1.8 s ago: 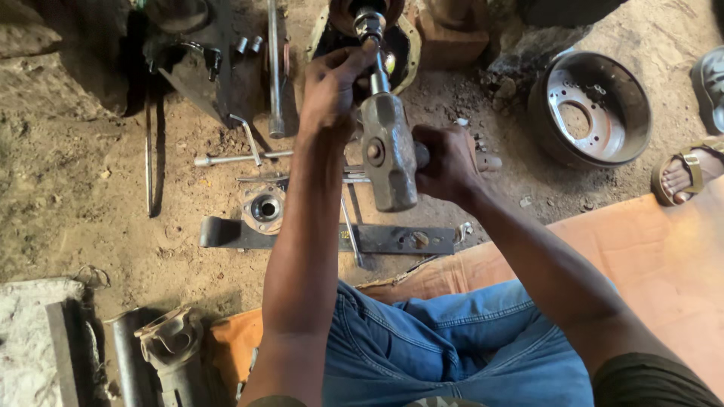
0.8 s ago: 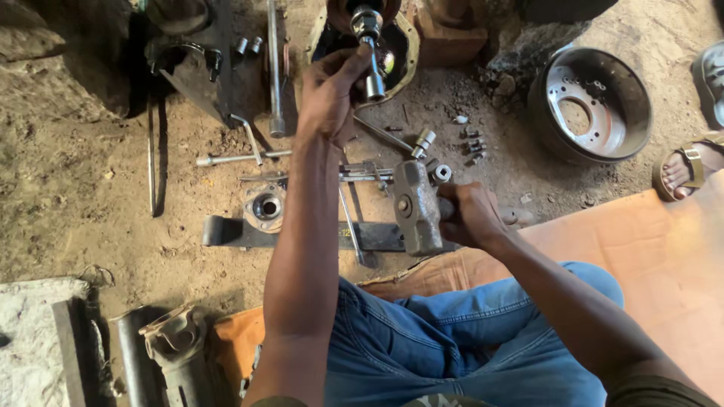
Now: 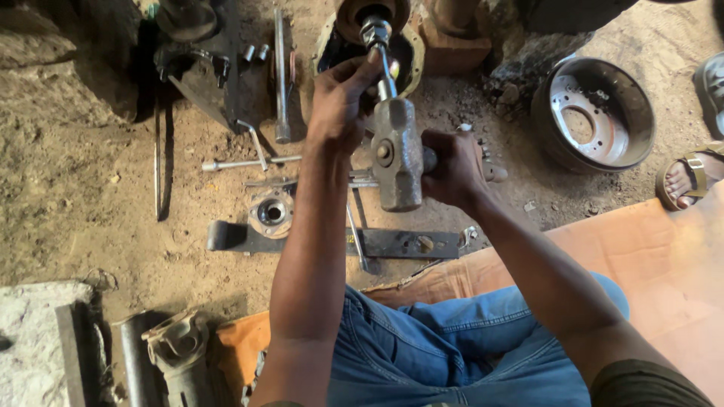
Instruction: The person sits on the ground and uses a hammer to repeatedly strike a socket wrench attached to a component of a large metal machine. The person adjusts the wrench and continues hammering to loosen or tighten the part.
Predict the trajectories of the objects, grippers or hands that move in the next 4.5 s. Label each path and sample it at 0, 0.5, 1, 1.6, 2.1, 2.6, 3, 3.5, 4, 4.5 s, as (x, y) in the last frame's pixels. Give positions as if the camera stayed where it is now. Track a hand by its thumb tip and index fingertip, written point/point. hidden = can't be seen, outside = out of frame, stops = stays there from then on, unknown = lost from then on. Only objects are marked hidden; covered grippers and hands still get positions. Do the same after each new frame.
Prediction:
sledgehammer with metal handle: (415, 156) (413, 158) (482, 289) (421, 219) (423, 191) (442, 239) (426, 167) (438, 216) (419, 177) (497, 278)
left hand: (376, 62)/(380, 70) (376, 62)/(381, 71) (374, 61)/(382, 64) (379, 62)/(384, 68) (372, 59)/(377, 64) (368, 52)/(375, 54) (372, 54)/(375, 58) (373, 54)/(378, 58) (373, 53)/(375, 57) (363, 47)/(373, 52)
right hand: (405, 168)/(423, 156) (403, 173)/(414, 157) (445, 229)/(450, 208) (430, 231)/(426, 207) (415, 203)/(422, 180) (412, 198)/(415, 175) (411, 185)/(413, 168) (435, 225)/(440, 212) (412, 190)/(417, 167) (428, 209)/(430, 190)

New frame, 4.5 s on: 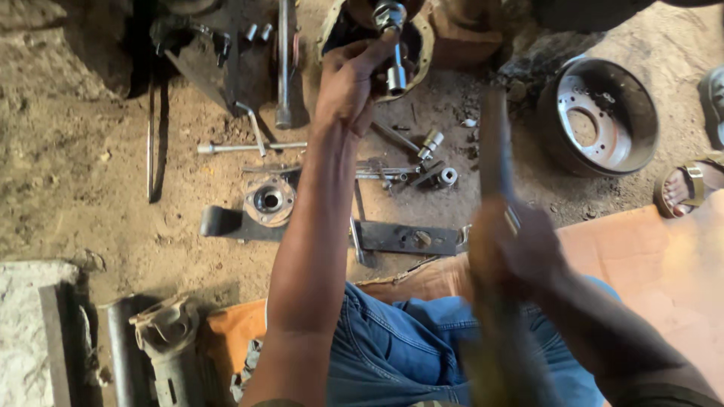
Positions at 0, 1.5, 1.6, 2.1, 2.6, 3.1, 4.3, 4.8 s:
sledgehammer with metal handle: (500, 283) (429, 153) (428, 157) (421, 150) (449, 212) (444, 201) (476, 219) (451, 248)
chrome socket extension bar: (395, 62) (397, 65) (400, 66) (391, 60) (401, 80) (399, 74) hidden (361, 264)
left hand: (388, 36)/(396, 43) (392, 44)/(398, 54) (392, 44)/(400, 54) (378, 33)/(382, 36) (401, 57)/(405, 65) (397, 49)/(398, 56) (383, 100)/(379, 112) (397, 118)/(378, 123)
right hand: (435, 209)/(439, 190) (407, 170)/(411, 141) (413, 170)/(417, 143) (435, 169)/(434, 160) (439, 225)/(442, 207) (429, 213)/(436, 191) (469, 227)/(475, 215) (439, 259)/(441, 245)

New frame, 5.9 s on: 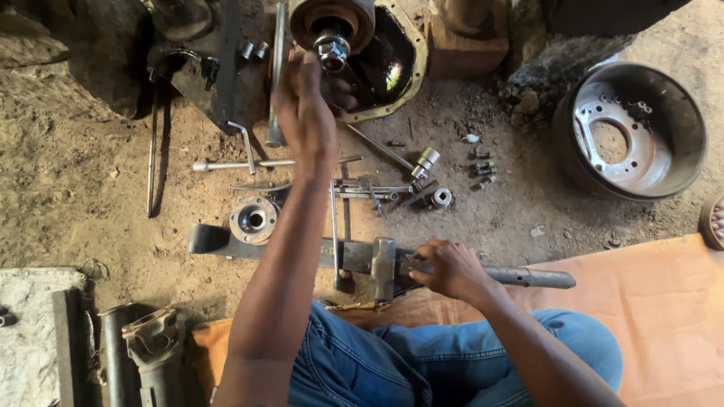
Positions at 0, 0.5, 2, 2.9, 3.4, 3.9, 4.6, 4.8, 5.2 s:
left hand: (308, 53)/(321, 50) (350, 49)/(317, 40) (357, 57)/(325, 45) (355, 55)/(325, 40) (361, 53)/(321, 29) (355, 39)/(324, 51) (336, 40)/(360, 74) (359, 73)/(377, 77) (301, 41)/(392, 71)

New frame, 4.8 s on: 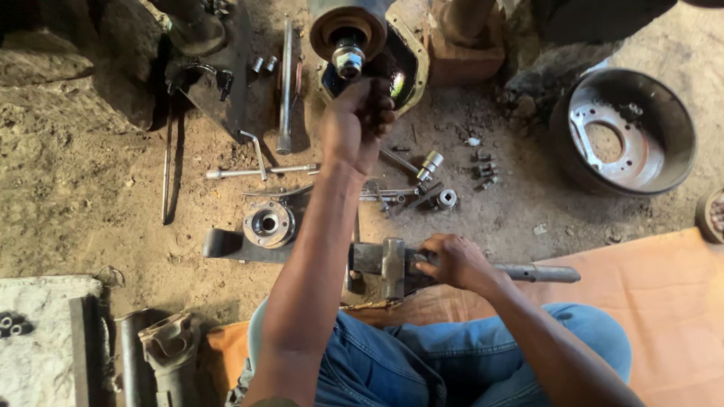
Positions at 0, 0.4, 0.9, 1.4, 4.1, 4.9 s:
left hand: (364, 81)/(381, 84) (310, 51)/(395, 77) (245, 42)/(275, 56) (307, 73)/(338, 81) (211, 316)/(211, 298) (275, 368)/(272, 351)
right hand: (420, 266)/(424, 253) (421, 266)/(424, 253) (421, 265)/(424, 252) (421, 266)/(423, 252) (358, 315)/(326, 300) (334, 315)/(338, 307)

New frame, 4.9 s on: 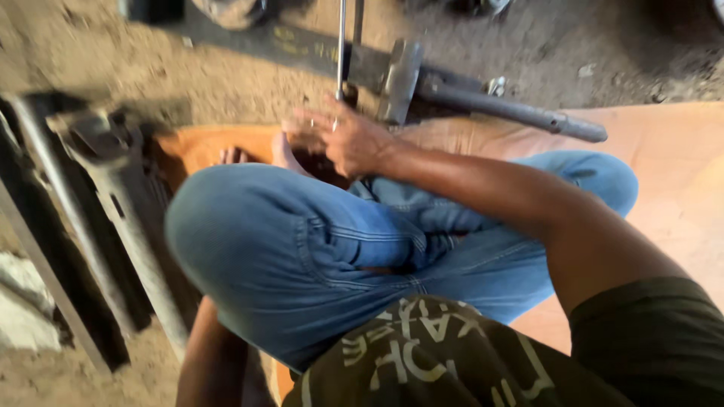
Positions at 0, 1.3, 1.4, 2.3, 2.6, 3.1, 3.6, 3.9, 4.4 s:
sledgehammer with metal handle: (455, 96) (455, 96) (455, 96) (455, 96) (455, 96) (455, 96) (455, 96) (496, 123) (488, 125)
chrome socket extension bar: hidden hidden hidden (444, 50) (505, 37) outside outside outside outside
left hand: (265, 214)/(261, 195) (255, 198)/(248, 184) (253, 200)/(245, 185) (248, 195)/(239, 180) (175, 158)/(150, 136) outside outside outside outside
right hand: (341, 165)/(343, 155) (325, 150)/(321, 151) (348, 142)/(338, 145) (468, 54)/(458, 37) (517, 73)/(510, 53) outside (488, 120)/(500, 87) (485, 134)/(490, 105) (464, 137)/(480, 115)

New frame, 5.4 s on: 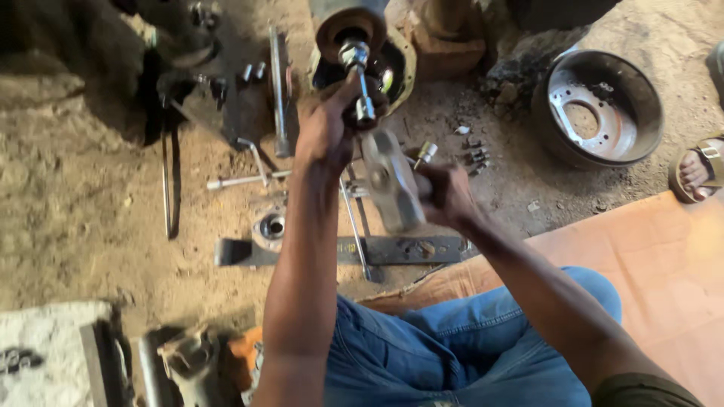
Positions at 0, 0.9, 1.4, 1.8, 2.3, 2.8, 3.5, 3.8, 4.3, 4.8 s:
sledgehammer with metal handle: (413, 183) (422, 199) (418, 197) (419, 168) (431, 227) (425, 208) (494, 297) (417, 192) (423, 221) (409, 162)
left hand: (354, 75)/(370, 84) (356, 72)/(371, 79) (354, 71)/(368, 77) (358, 69)/(369, 70) (354, 76)/(366, 82) (357, 75)/(365, 79) (354, 70)/(366, 76) stops
right hand: (404, 204)/(406, 177) (414, 201)/(426, 185) (414, 202)/(418, 185) (412, 182)/(426, 175) (432, 232)/(439, 220) (420, 214)/(429, 198) (424, 213)/(434, 198) (419, 206)/(422, 187) (431, 229)/(428, 207) (396, 173)/(408, 156)

